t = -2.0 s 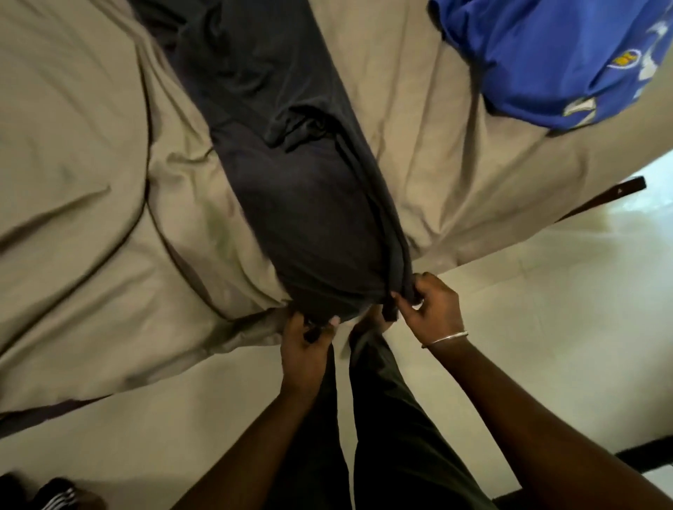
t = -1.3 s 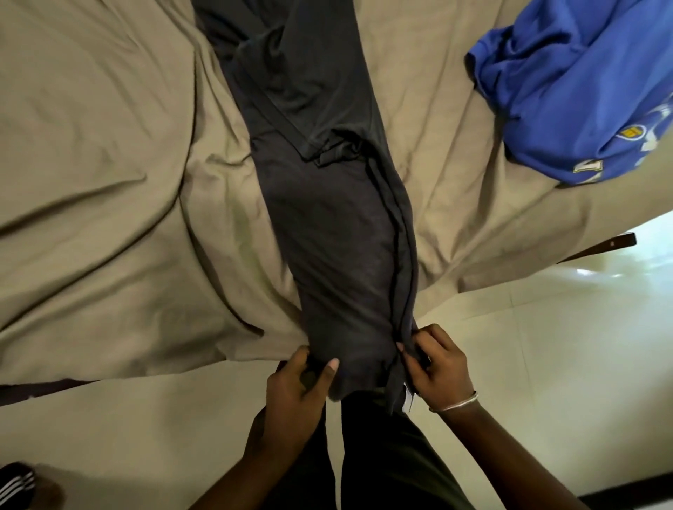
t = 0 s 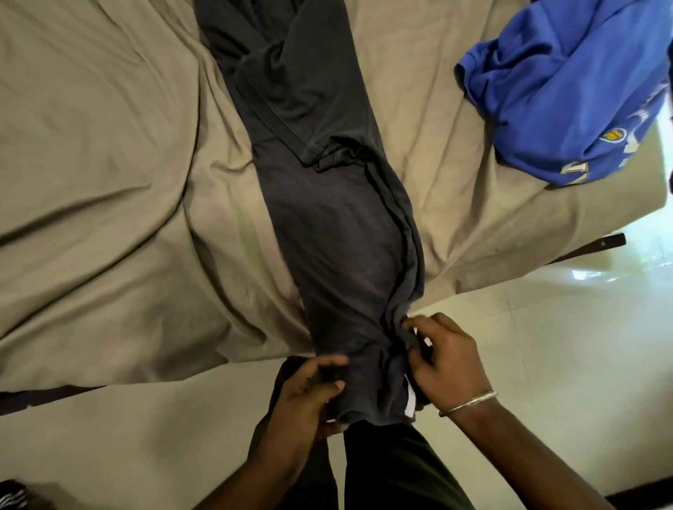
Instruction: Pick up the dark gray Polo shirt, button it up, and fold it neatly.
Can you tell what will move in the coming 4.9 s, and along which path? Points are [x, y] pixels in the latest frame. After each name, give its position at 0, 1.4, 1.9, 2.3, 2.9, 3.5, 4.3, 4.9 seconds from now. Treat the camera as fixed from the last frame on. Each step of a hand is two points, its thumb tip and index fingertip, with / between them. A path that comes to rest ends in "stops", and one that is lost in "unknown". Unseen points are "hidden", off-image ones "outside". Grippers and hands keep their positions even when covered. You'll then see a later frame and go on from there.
dark gray polo shirt: [321, 179] [314, 148] [317, 152] [313, 142] [311, 145] [308, 134] [292, 86] [297, 104]
left hand: [338, 391]/[347, 361] [293, 216]/[291, 218] [326, 295]/[315, 292] [320, 300]/[308, 294] [321, 280]/[311, 277] [293, 279]/[276, 256] [243, 177]/[244, 183] [238, 81]/[232, 109]
right hand: [415, 347]/[401, 324] [400, 221]/[409, 227] [418, 241]/[400, 259] [373, 222]/[396, 235] [384, 233]/[394, 257] [390, 209]/[407, 215] [380, 107]/[375, 136] [353, 50]/[364, 77]

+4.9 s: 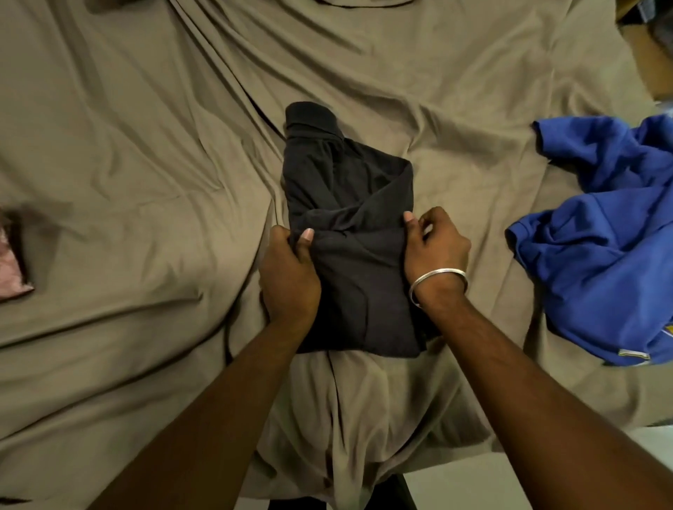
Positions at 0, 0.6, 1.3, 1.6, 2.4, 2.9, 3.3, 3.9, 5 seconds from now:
dark gray polo shirt: [352, 247] [353, 241] [349, 311] [353, 298] [335, 277] [347, 284] [345, 285] [342, 275] [325, 277]
left hand: [303, 224]/[292, 243] [305, 298]/[289, 299] [301, 358]/[265, 311] [262, 283]/[286, 286] [261, 256]/[262, 253] [328, 210]/[330, 204] [330, 212]/[333, 204] [326, 210]/[340, 204] [300, 238]/[291, 251]
right hand: [412, 210]/[418, 230] [420, 296]/[423, 294] [410, 336]/[427, 340] [429, 308]/[416, 309] [396, 269]/[390, 276] [390, 220]/[395, 219] [357, 294]/[391, 294] [362, 293]/[378, 298] [373, 241]/[377, 247]

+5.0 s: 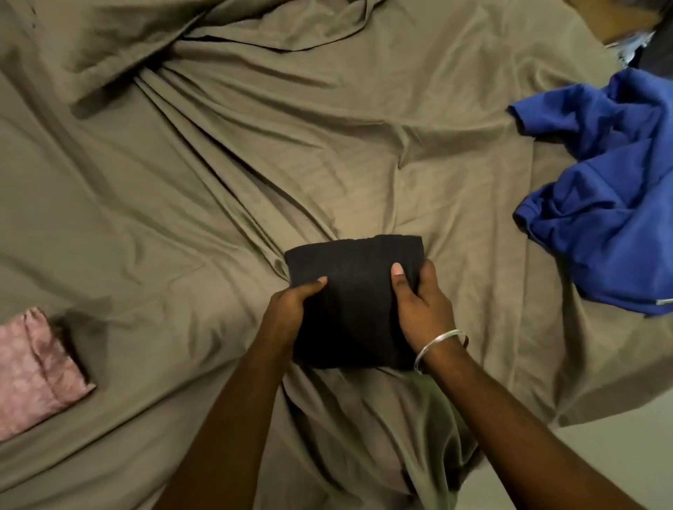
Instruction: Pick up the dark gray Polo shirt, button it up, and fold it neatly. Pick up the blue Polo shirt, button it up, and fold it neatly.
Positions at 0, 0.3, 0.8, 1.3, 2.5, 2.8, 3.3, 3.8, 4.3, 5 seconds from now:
dark gray polo shirt: [355, 302] [356, 321] [25, 365] outside hidden hidden outside stops
blue polo shirt: [608, 195] [608, 195] [608, 195] [608, 195] [608, 195] [645, 174] outside outside hidden hidden
left hand: [327, 275]/[320, 288] [315, 299]/[315, 290] outside outside [422, 297]/[380, 222] [419, 294]/[380, 226] [500, 315]/[465, 201] unknown
right hand: [396, 262]/[400, 264] [404, 278]/[408, 290] [63, 311]/[85, 306] outside/[17, 330] [479, 262]/[494, 252] [592, 259]/[609, 250] outside unknown

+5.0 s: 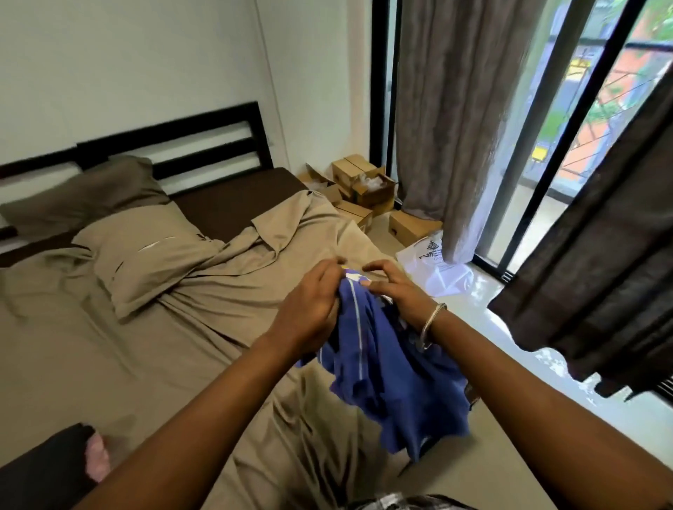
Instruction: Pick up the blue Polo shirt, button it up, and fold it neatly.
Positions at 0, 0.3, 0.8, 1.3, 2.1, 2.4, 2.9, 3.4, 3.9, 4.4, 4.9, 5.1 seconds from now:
blue polo shirt: [389, 363] [396, 325] [355, 311] [318, 262] [181, 284] [202, 250] [207, 246] [252, 261] [282, 229] [389, 360] [344, 432] [309, 407]
left hand: [342, 289]/[348, 276] [368, 243]/[364, 248] [302, 234]/[312, 223] [168, 181]/[189, 193] outside outside outside [13, 114]/[38, 90] [74, 123]/[81, 127] [269, 389]/[266, 400] [254, 429]/[251, 430] [230, 392]/[230, 398]
right hand: [361, 285]/[358, 270] [374, 295]/[380, 253] [367, 219]/[347, 219] [294, 120]/[286, 131] [261, 73]/[245, 74] outside [250, 25]/[245, 21] [317, 86]/[304, 78] [342, 64]/[338, 79] [427, 271]/[404, 291] [346, 342]/[341, 355] [325, 323]/[331, 334]

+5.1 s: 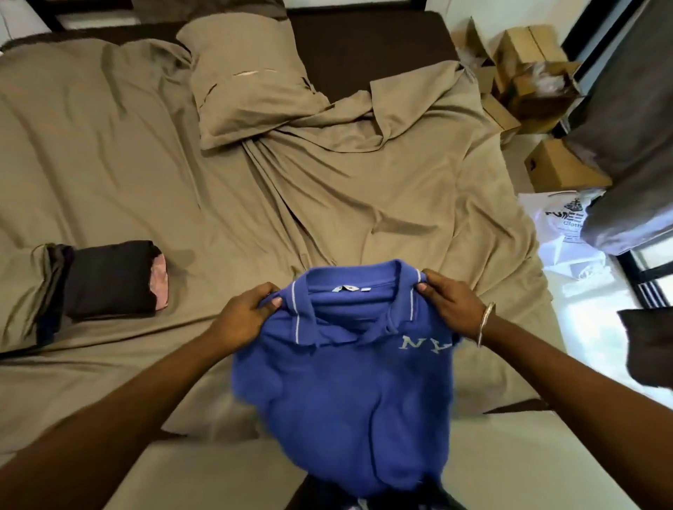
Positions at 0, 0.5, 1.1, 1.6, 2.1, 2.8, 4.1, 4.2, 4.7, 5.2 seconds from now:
blue polo shirt: [357, 379] [348, 299] [347, 291] [349, 288] [351, 291] [351, 296] [355, 302] stops
left hand: [280, 298]/[278, 306] [290, 216]/[285, 225] [306, 243]/[306, 230] [337, 229]/[333, 214] [347, 259]/[344, 249] [344, 262]/[343, 259] [348, 260]/[349, 255] stops
right hand: [417, 282]/[415, 292] [391, 208]/[398, 210] [374, 229]/[381, 212] [374, 229]/[382, 213] [375, 227]/[382, 211] [353, 239]/[344, 229] [354, 255]/[352, 253] stops

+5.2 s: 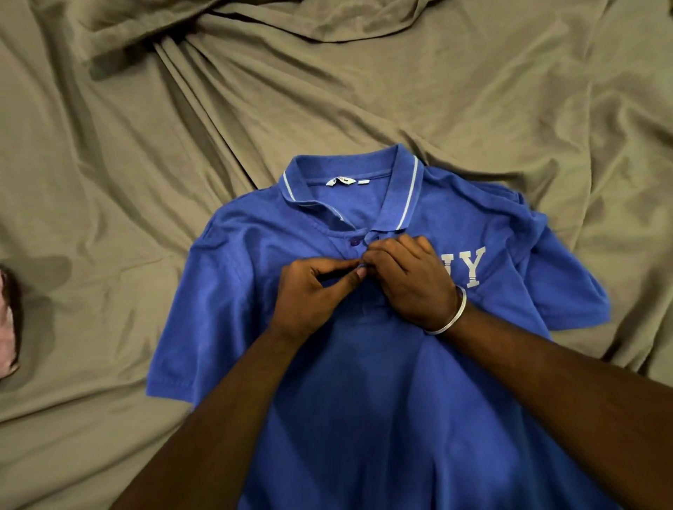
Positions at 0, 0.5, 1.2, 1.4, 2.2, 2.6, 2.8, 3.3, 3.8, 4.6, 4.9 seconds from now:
blue polo shirt: [376, 358] [374, 354] [371, 343] [372, 339] [373, 330] [372, 331] [374, 333] [370, 336] stops
left hand: [361, 270]/[362, 258] [358, 267]/[363, 263] [354, 255]/[359, 258] [352, 233]/[347, 221] [347, 235]/[341, 228] [346, 235]/[341, 227] [343, 238]/[342, 225] [349, 232]/[351, 223] [347, 236]/[353, 223] [360, 229]/[356, 222] [353, 227]/[352, 226]
right hand: [369, 258]/[364, 250] [375, 257]/[366, 245] [376, 258]/[374, 227] [380, 254]/[377, 223] [381, 227]/[353, 217] [377, 213]/[357, 215] [368, 229]/[356, 224] [366, 229]/[361, 225] [366, 235]/[362, 230] [369, 227]/[367, 222] [371, 223]/[369, 214]

